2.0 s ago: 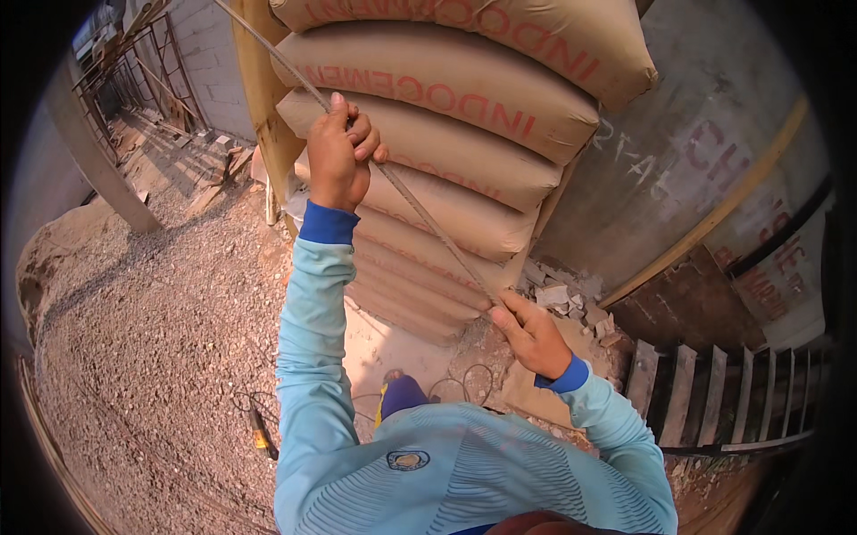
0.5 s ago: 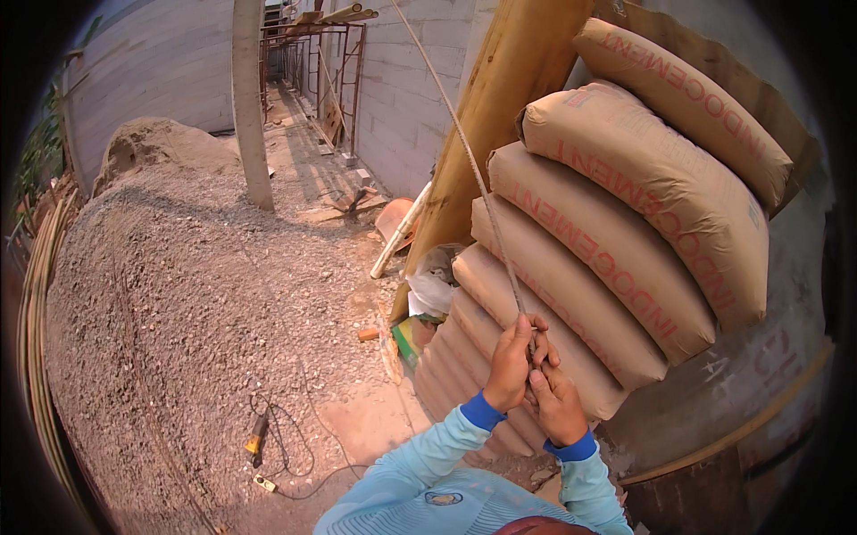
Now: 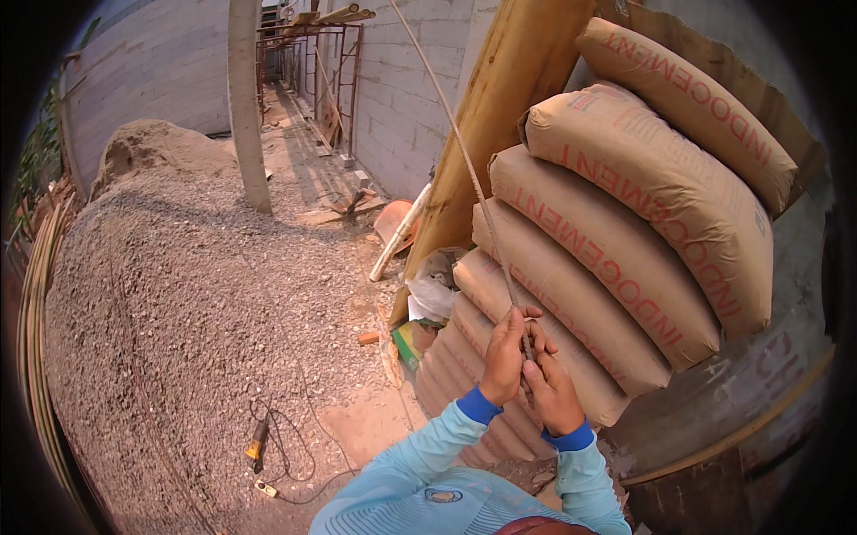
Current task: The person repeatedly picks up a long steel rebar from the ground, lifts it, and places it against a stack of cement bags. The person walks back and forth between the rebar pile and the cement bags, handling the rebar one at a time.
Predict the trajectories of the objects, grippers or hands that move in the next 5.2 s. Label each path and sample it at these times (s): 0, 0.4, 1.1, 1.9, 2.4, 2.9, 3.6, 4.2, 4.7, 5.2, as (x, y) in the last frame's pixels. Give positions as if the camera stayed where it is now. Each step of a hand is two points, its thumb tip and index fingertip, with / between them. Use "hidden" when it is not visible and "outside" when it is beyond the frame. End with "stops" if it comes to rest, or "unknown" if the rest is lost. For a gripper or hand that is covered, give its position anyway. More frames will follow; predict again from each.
long steel rebar: (469, 163) (452, 97) outside outside outside hidden hidden hidden hidden hidden
left hand: (512, 310)/(539, 314) (507, 294)/(534, 281) (436, 295)/(463, 293) (361, 324)/(381, 320) (328, 356)/(347, 352) (310, 372)/(326, 369) (446, 383)/(458, 390) outside outside outside
right hand: (531, 359)/(521, 357) (509, 216)/(497, 226) (482, 36)/(482, 37) (444, 17)/(449, 14) (435, 5)/(436, 1) (391, 117)/(392, 107) (496, 500)/(497, 498) outside outside outside

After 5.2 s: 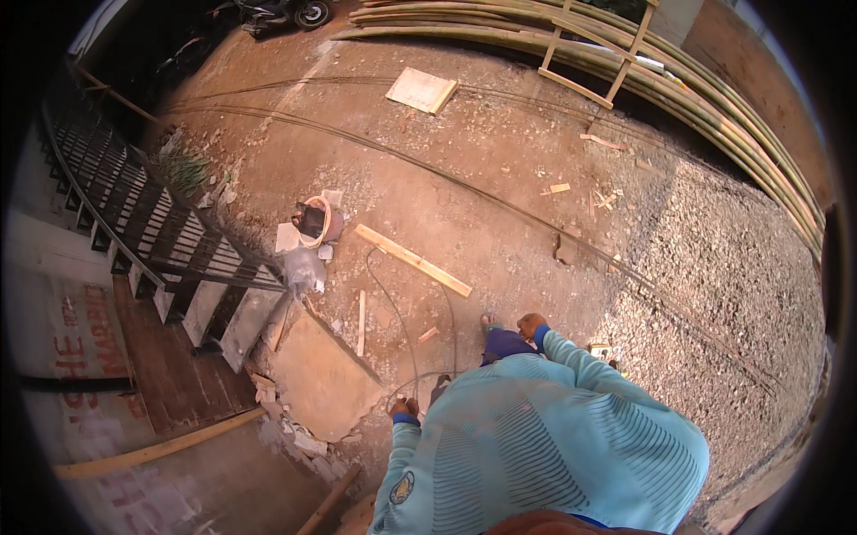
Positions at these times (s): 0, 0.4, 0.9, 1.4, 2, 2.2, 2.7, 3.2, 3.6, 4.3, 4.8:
long steel rebar: (449, 178) (449, 178) (449, 178) (449, 178) (449, 178) (449, 178) (449, 178) (449, 178) (549, 202) (546, 205) (556, 142)
left hand: (394, 397)/(402, 395) (400, 325)/(405, 324) (422, 281)/(419, 284) (360, 210)/(367, 211) (508, 216)/(511, 227) (519, 183)/(523, 189) (533, 156)/(538, 155) (532, 130)/(548, 133) (535, 122)/(546, 122) (539, 122)/(550, 121) (533, 131)/(543, 131)
right hand: (516, 326)/(520, 327) (562, 292)/(561, 296) (540, 264)/(544, 265) (479, 144)/(480, 149) (441, 96)/(442, 97) (435, 95)/(437, 95) (418, 137)/(420, 137) (492, 179)/(487, 181) (502, 198)/(497, 209) (502, 209)/(503, 213) (512, 181)/(505, 190)

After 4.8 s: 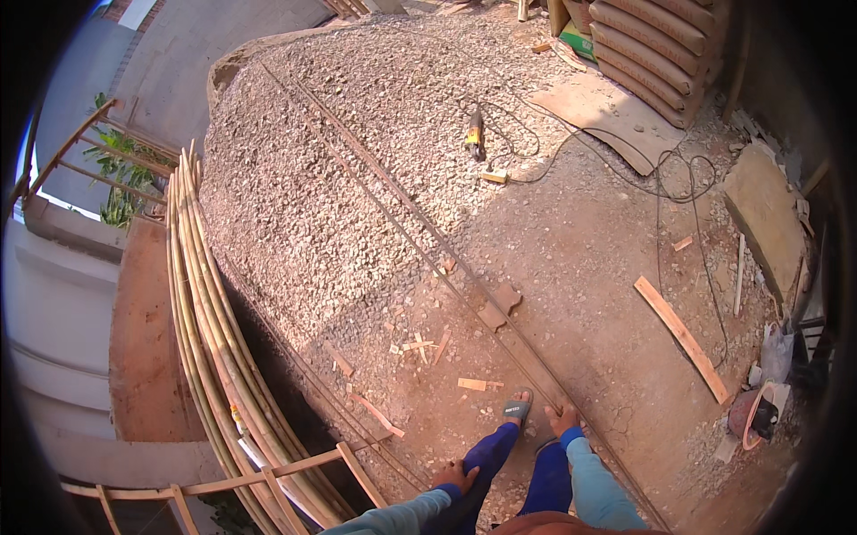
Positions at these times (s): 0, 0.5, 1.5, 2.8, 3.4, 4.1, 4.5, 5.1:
long steel rebar: (552, 408) (551, 511) (772, 314) (780, 88) outside hidden hidden hidden
left hand: (478, 467)/(460, 462) (490, 368)/(538, 350) unknown
right hand: (546, 410)/(558, 402) (567, 451)/(586, 444) unknown

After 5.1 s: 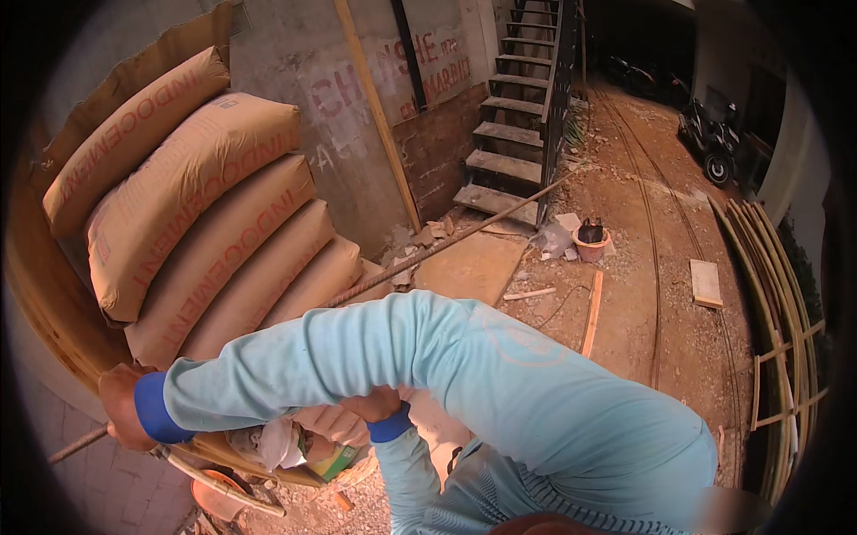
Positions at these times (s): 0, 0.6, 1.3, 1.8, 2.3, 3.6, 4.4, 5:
long steel rebar: (351, 293) (260, 437) (156, 482) (249, 479) (156, 460) (190, 450) (212, 421) (206, 456)
left hand: (302, 393)/(310, 354) (136, 487)/(146, 484) (377, 341)/(390, 328) (183, 510)/(192, 500) (341, 390)/(343, 344) (397, 357)/(403, 330) (319, 373)/(355, 357) (342, 396)/(334, 353)
right hand: (127, 424)/(138, 414) (434, 369)/(409, 333) (165, 488)/(180, 490) (450, 360)/(441, 351) (234, 419)/(262, 427) (326, 374)/(354, 382) (466, 301)/(458, 304) (368, 350)/(391, 350)

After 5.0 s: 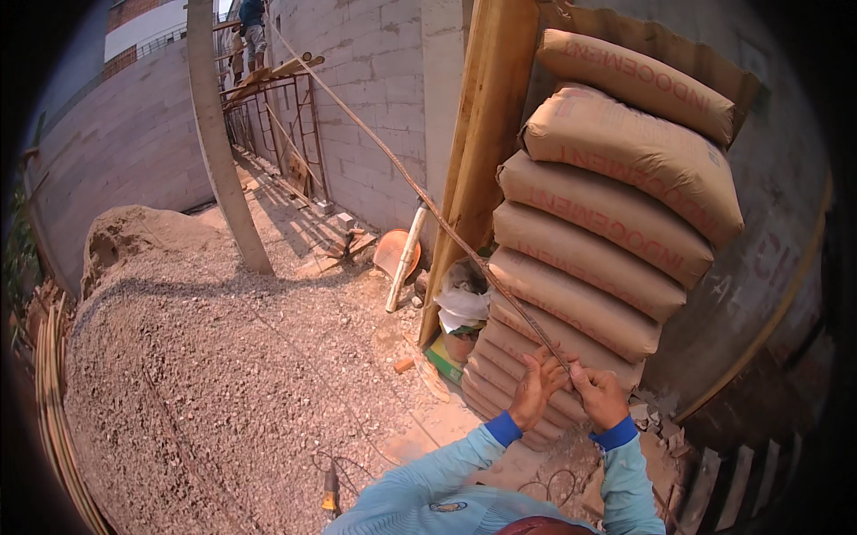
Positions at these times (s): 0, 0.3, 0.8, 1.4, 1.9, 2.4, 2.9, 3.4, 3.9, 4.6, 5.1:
long steel rebar: (455, 235) (444, 233) (468, 306) (461, 261) (482, 346) (455, 342) (510, 376) (481, 331) (433, 241) (469, 235) (454, 252)
left hand: (528, 353)/(563, 344) (583, 417)/(596, 415) (554, 392)/(566, 414) (527, 389)/(541, 372) (416, 243)/(427, 257) (470, 341)/(503, 341) (452, 274)/(445, 297) (475, 323)/(504, 324) (584, 445)/(585, 425) (475, 243)/(499, 261) (477, 297)/(517, 295)
right hand: (571, 371)/(571, 394) (517, 324)/(513, 343) (613, 501)/(617, 492) (510, 334)/(513, 359) (544, 413)/(543, 404) (449, 347)/(457, 358) (526, 431)/(542, 407) (554, 399)/(550, 416) (513, 326)/(516, 346) (605, 450)/(618, 461) (587, 442)/(597, 454)

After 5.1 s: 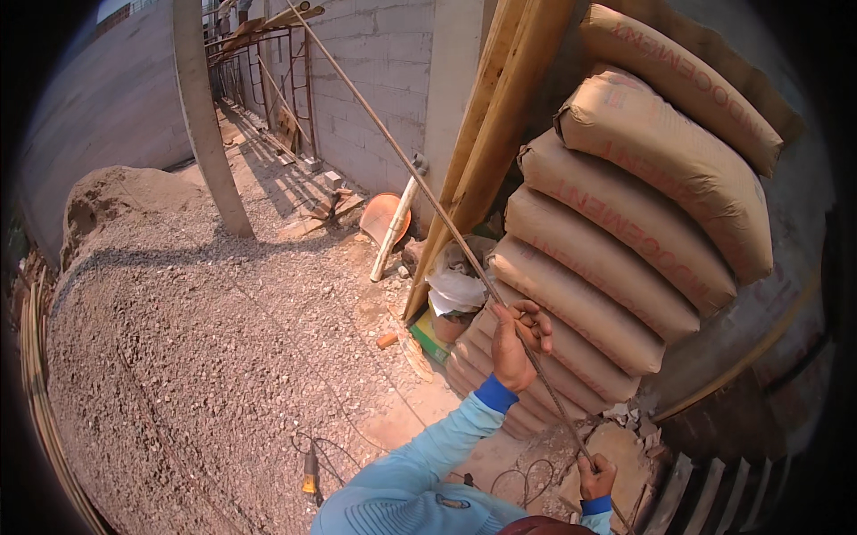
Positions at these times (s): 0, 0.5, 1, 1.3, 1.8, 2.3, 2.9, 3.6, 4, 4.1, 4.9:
long steel rebar: (462, 243) (495, 220) (471, 204) (485, 226) (460, 210) (426, 187) (461, 217) (443, 224) (446, 213) (452, 203) (442, 202)
left hand: (490, 307)/(535, 308) (525, 327)/(568, 316) (588, 408)/(598, 410) (550, 344)/(565, 368) (455, 244)/(505, 232) (546, 397)/(554, 407) (538, 373)/(546, 399) (512, 364)/(525, 384) (496, 374)/(532, 372) (512, 405)/(543, 406) (493, 315)/(507, 341)
right hand: (582, 460)/(589, 472) (595, 415)/(601, 435) (551, 325)/(548, 324) (611, 447)/(602, 437) (556, 413)/(560, 432) (478, 274)/(474, 291) (569, 489)/(573, 485) (553, 476)/(555, 491) (539, 432)/(540, 450) (538, 409)/(536, 434) (544, 477)/(543, 472)

